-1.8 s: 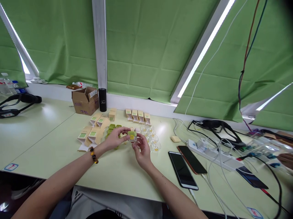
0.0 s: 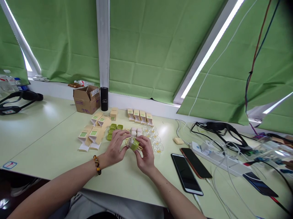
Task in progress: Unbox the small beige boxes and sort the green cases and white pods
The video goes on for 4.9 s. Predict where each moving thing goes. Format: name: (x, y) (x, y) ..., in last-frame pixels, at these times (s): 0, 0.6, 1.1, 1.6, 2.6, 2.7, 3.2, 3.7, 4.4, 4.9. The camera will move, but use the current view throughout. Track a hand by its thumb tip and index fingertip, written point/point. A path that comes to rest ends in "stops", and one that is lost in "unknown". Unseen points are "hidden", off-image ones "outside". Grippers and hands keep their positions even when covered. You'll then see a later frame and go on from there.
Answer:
green square case base: (135, 145) (133, 143) (132, 139) (129, 141) (121, 133) stops
clear plastic case cover: (131, 142) (130, 142) (132, 144) (132, 144) (138, 142) (140, 141) (145, 138) (142, 137) (148, 135) (150, 150)
small gold ring fitting: (138, 148) (138, 145) (133, 138) (127, 138) hidden hidden hidden hidden hidden hidden
left hand: (127, 144)/(131, 136) (130, 147)/(135, 138) (132, 145)/(131, 135) (129, 137)/(129, 138) (120, 129)/(119, 133) stops
right hand: (136, 149)/(137, 139) (133, 148)/(139, 138) (133, 146)/(135, 136) (131, 147)/(133, 137) (137, 149)/(145, 138) (140, 148)/(143, 140) (153, 134)/(146, 143) (147, 138)/(144, 140) (155, 138)/(151, 138) (155, 146)/(153, 148)

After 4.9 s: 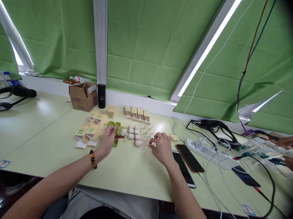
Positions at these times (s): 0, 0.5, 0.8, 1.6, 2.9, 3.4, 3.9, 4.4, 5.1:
green square case base: (119, 131) (120, 131) (120, 131) (122, 134) (129, 134) (129, 133) (131, 136) stops
white pod: (124, 132) (124, 132) (124, 132) (126, 136) (126, 132) (125, 133) (129, 138) stops
left hand: (118, 126)/(118, 131) (119, 127)/(118, 131) (118, 127)/(117, 131) (125, 134)/(126, 133) (127, 136)/(127, 129) (124, 136)/(127, 130) (127, 141)/(134, 134) stops
right hand: (152, 143)/(150, 145) (153, 146)/(150, 146) (151, 146)/(148, 140) (126, 141)/(128, 132) (132, 140)/(136, 129) (133, 140)/(134, 130) (131, 140)/(130, 132) stops

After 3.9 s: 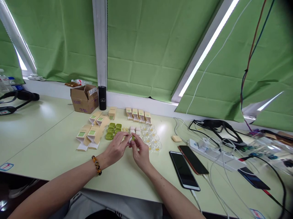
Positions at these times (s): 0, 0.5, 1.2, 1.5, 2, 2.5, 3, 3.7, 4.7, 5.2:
green square case base: (132, 137) (132, 138) (132, 137) (131, 138) (132, 138) (132, 138) (132, 139) (133, 139) (144, 132) (143, 132)
white pod: (130, 140) (131, 141) (131, 140) (129, 140) (130, 141) (128, 139) (126, 136) (117, 128) (133, 142) hidden
left hand: (128, 143)/(134, 135) (129, 143)/(135, 137) (129, 142)/(134, 136) (129, 143)/(134, 136) (128, 143)/(133, 138) (127, 141)/(131, 135) (126, 137)/(127, 133) (117, 127)/(117, 125) (133, 145)/(133, 142) (133, 145)/(133, 142)
right hand: (132, 141)/(131, 133) (133, 141)/(130, 133) (134, 140)/(131, 133) (133, 141)/(130, 132) (133, 140)/(129, 134) (130, 142)/(130, 133) (131, 142)/(132, 134) (133, 142)/(135, 134) (144, 135)/(148, 129) (144, 136)/(146, 129)

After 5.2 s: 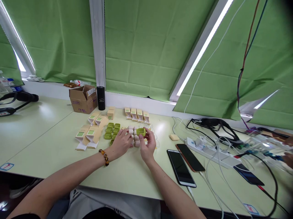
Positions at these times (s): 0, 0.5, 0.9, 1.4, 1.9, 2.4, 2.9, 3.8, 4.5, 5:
green square case base: (141, 131) (140, 132) (139, 133) (135, 135) (131, 137) (127, 135) (130, 138) (128, 140) stops
left hand: (132, 144)/(132, 141) (131, 145)/(131, 141) (132, 146)/(131, 141) (121, 129)/(124, 129) (123, 145)/(130, 144) (124, 139)/(124, 131) (127, 141)/(126, 134) (125, 139)/(125, 139) (125, 140)/(126, 141) (125, 141)/(127, 127)
right hand: (141, 135)/(144, 128) (140, 135)/(142, 129) (139, 135)/(141, 129) (136, 139)/(139, 131) (132, 141)/(133, 132) (129, 143)/(133, 130) (129, 143)/(130, 133) (128, 144)/(128, 135) (129, 144)/(128, 134) (131, 144)/(131, 132)

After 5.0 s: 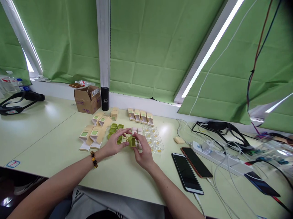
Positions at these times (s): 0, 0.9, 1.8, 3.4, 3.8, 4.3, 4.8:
green square case base: (132, 141) (131, 143) (132, 143) (112, 127) (118, 124) (117, 122) (109, 128)
left hand: (130, 143)/(131, 129) (130, 146)/(133, 138) (129, 145)/(133, 138) (117, 125)/(117, 125) (116, 125)/(117, 127) (113, 121)/(117, 124) (112, 133)/(110, 133)
right hand: (135, 145)/(135, 133) (136, 144)/(131, 141) (136, 145)/(132, 145) (126, 141)/(125, 142) (129, 140)/(127, 141) (123, 161)/(121, 163) (126, 158)/(123, 159)

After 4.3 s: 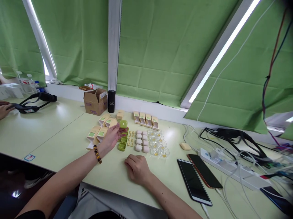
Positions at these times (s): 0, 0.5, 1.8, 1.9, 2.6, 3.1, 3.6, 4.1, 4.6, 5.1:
green square case base: (123, 124) (116, 130) (115, 144) stops
small closed beige box: (119, 117) (119, 117) (119, 117) (119, 117) (119, 117) (122, 115) (131, 118) (138, 140) (140, 143) (139, 142)
left hand: (120, 123)/(123, 126) (118, 134)/(116, 135) (114, 147)/(114, 149) (114, 147)/(114, 149) (118, 120)/(119, 117) (126, 121)/(123, 119) (133, 120)/(135, 118) (133, 136)/(132, 129) (134, 138)/(134, 137) (136, 143)/(139, 138)
right hand: (128, 163)/(126, 165) (131, 159)/(128, 161) (130, 160)/(128, 161) (130, 159)/(128, 161) (130, 160)/(128, 161) (131, 160)/(128, 161) (139, 150)/(136, 148) (140, 148)/(149, 134) (141, 151)/(146, 137) (139, 151)/(149, 139)

